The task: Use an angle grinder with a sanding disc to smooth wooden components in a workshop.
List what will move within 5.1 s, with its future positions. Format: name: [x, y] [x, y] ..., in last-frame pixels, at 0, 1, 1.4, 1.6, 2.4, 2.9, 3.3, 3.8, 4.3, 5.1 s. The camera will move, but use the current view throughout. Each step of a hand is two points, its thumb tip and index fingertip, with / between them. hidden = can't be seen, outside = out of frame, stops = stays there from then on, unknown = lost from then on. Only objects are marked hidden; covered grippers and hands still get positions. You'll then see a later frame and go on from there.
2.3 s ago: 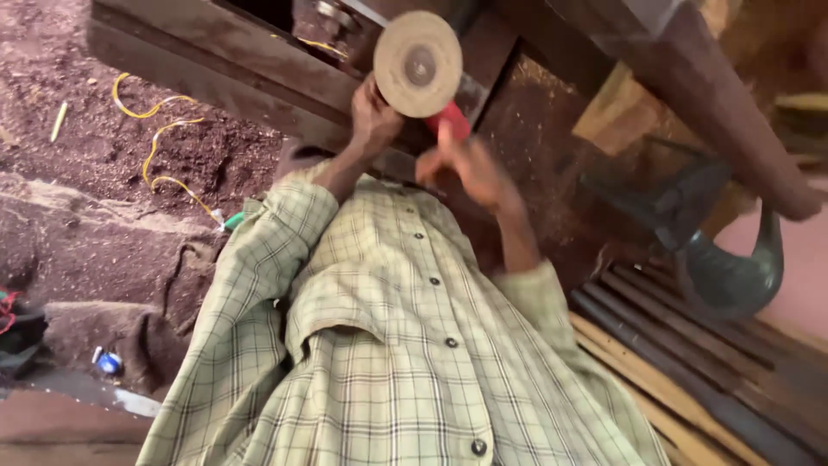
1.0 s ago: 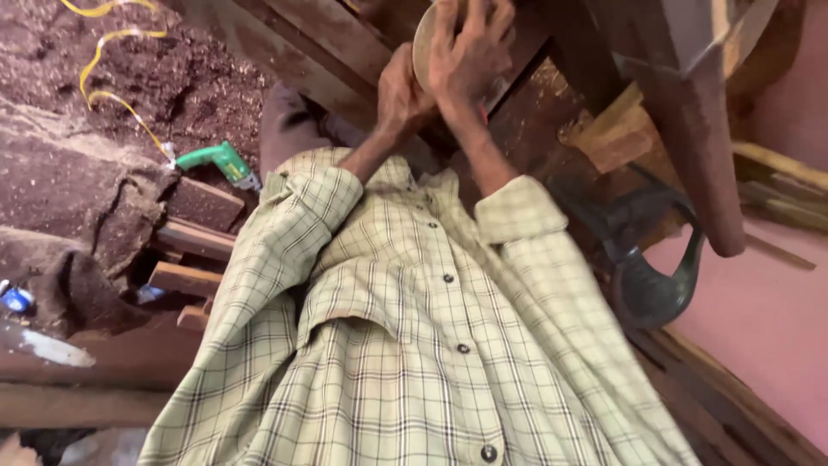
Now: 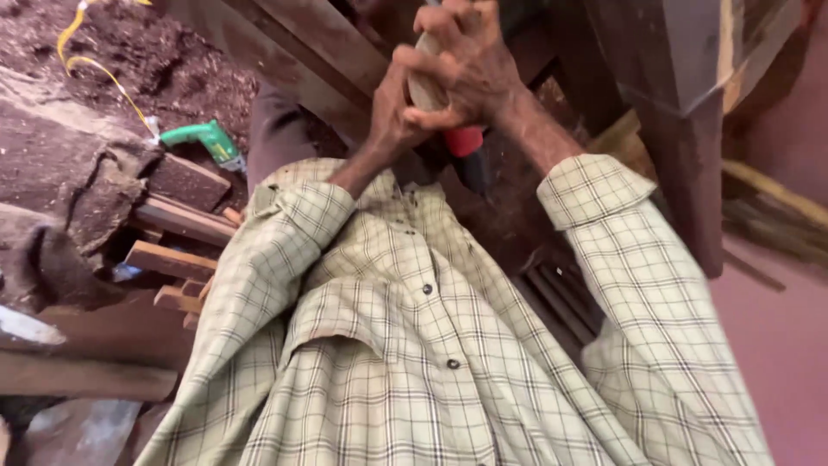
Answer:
red angle grinder with sanding disc: [455, 116] [439, 131] [441, 125] [436, 127] [411, 126] [418, 88] [459, 130] [625, 256] [759, 276] [817, 186]
left hand: [445, 98]/[424, 57] [428, 94]/[405, 56] [439, 113]/[416, 59] [421, 122]/[403, 78] [386, 107]/[370, 75] [439, 92]/[419, 48] [485, 147]/[467, 86] [539, 308]/[569, 239] [628, 278]/[661, 237] [675, 250]/[708, 213]
right hand: [410, 125]/[400, 64] [408, 131]/[418, 43] [401, 122]/[406, 43] [392, 118]/[412, 41] [377, 110]/[422, 30] [396, 112]/[479, 51] [413, 145]/[462, 127] [568, 266]/[605, 232] [736, 269]/[756, 246] [781, 202]/[797, 161]

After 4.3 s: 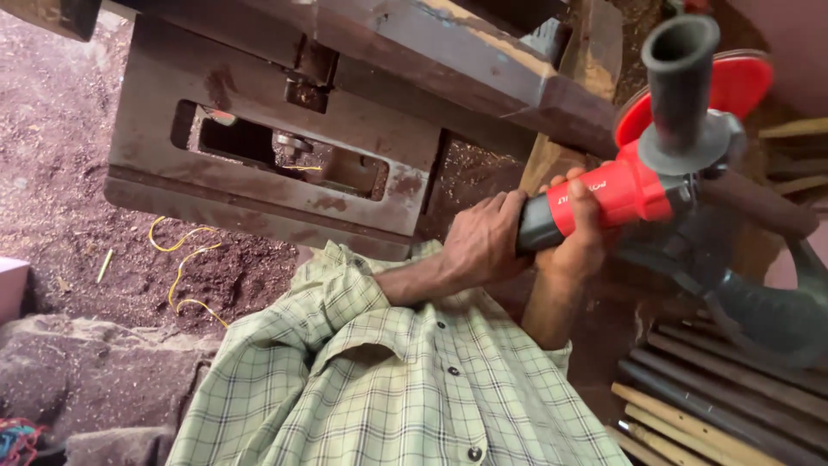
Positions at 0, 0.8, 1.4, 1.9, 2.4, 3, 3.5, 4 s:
red angle grinder with sanding disc: [627, 188] [641, 94] [479, 25] outside outside outside outside [501, 0]
left hand: [530, 254]/[523, 203] [564, 209]/[574, 166] [417, 73]/[379, 81] [407, 34]/[371, 51] [410, 9]/[374, 27] [417, 20]/[383, 34] [429, 22]/[397, 32] [455, 33]/[421, 48]
right hand: [581, 192]/[614, 166] [614, 123]/[615, 89] [469, 32]/[454, 17] outside outside outside outside outside/[493, 2]

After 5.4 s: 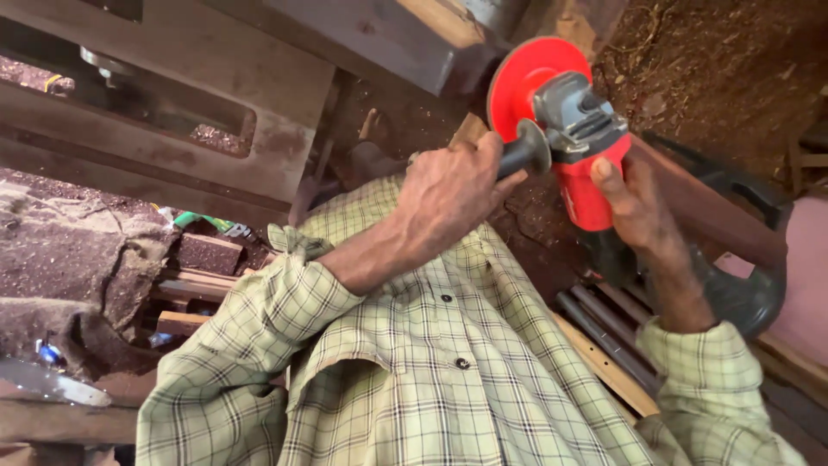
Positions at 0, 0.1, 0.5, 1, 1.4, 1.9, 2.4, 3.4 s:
red angle grinder with sanding disc: [585, 158] [586, 157] [366, 92] [208, 61] [154, 29] [174, 46] [370, 107] [432, 157]
left hand: [522, 174]/[482, 160] [512, 169]/[471, 157] [296, 148]/[242, 142] [159, 127]/[118, 137] [97, 107]/[59, 117] [110, 127]/[68, 125] [272, 152]/[238, 138] [367, 196]/[344, 157]
right hand: [598, 163]/[579, 139] [598, 156]/[574, 137] [347, 103]/[376, 60] [169, 66]/[228, 35] [116, 23]/outside [175, 53]/[242, 15] [386, 70]/[397, 63] [437, 153]/[442, 98]

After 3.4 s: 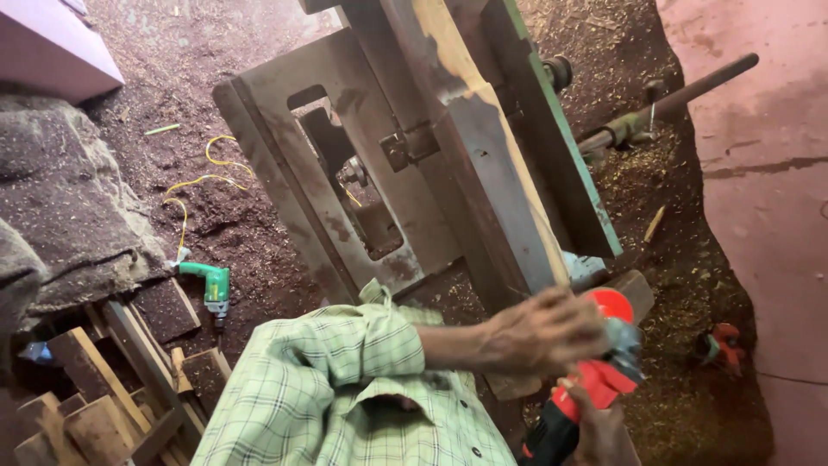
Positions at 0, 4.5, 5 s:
left hand: [576, 373]/[602, 346] [548, 209]/[525, 187] [549, 210]/[528, 188]

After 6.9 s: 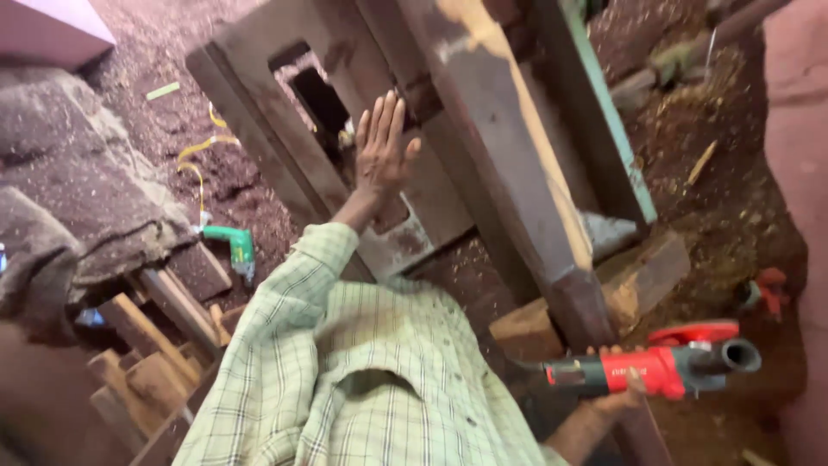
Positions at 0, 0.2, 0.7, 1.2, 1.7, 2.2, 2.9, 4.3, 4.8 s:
red angle grinder with sanding disc: [649, 370] [651, 375] [654, 402] [654, 392] [648, 398] [627, 394] [641, 397] [655, 382] [662, 372]
left hand: [420, 139]/[399, 100] [405, 115]/[384, 70] [311, 64]/[266, 18] [413, 93]/[412, 44] [480, 46]/[490, 1] [468, 140]/[484, 108] [523, 127]/[538, 101] unknown
right hand: [634, 374]/[641, 350] [638, 378]/[642, 362] [647, 384]/[649, 366] [648, 394]/[643, 380] [640, 399]/[634, 384] [621, 398]/[616, 384] [633, 401]/[628, 383] [646, 385]/[643, 368] [651, 372]/[649, 356]

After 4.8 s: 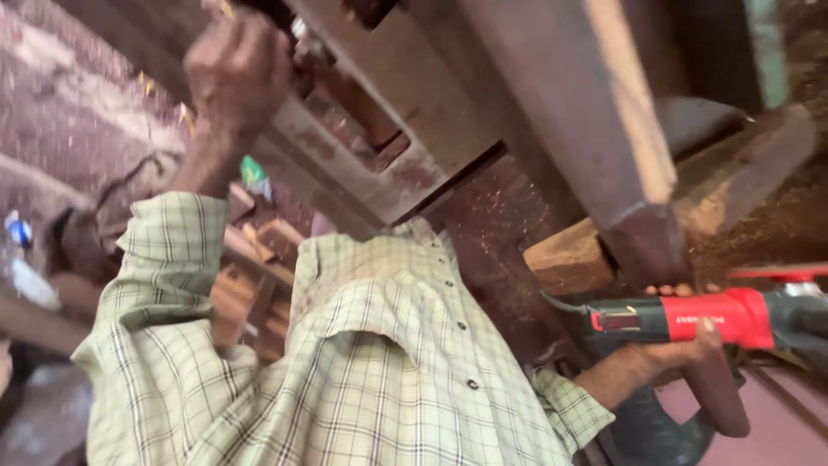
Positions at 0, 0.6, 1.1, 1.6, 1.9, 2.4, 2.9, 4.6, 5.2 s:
red angle grinder with sanding disc: [724, 317] [748, 306] [735, 292] [711, 301] [727, 307] [712, 382] [690, 440] [740, 253] [715, 288]
left hand: [272, 49]/[259, 54] [313, 121]/[265, 69] [401, 164]/[393, 105] [426, 121]/[422, 108] [646, 166]/[627, 144] [572, 141]/[616, 130] unknown
right hand: [708, 322]/[713, 291] [736, 311]/[742, 272] [716, 305]/[724, 263] [703, 308]/[714, 270] [713, 317]/[722, 280] [723, 359]/[726, 325] [732, 366]/[740, 337] [722, 269]/[734, 227] [703, 293]/[709, 260]

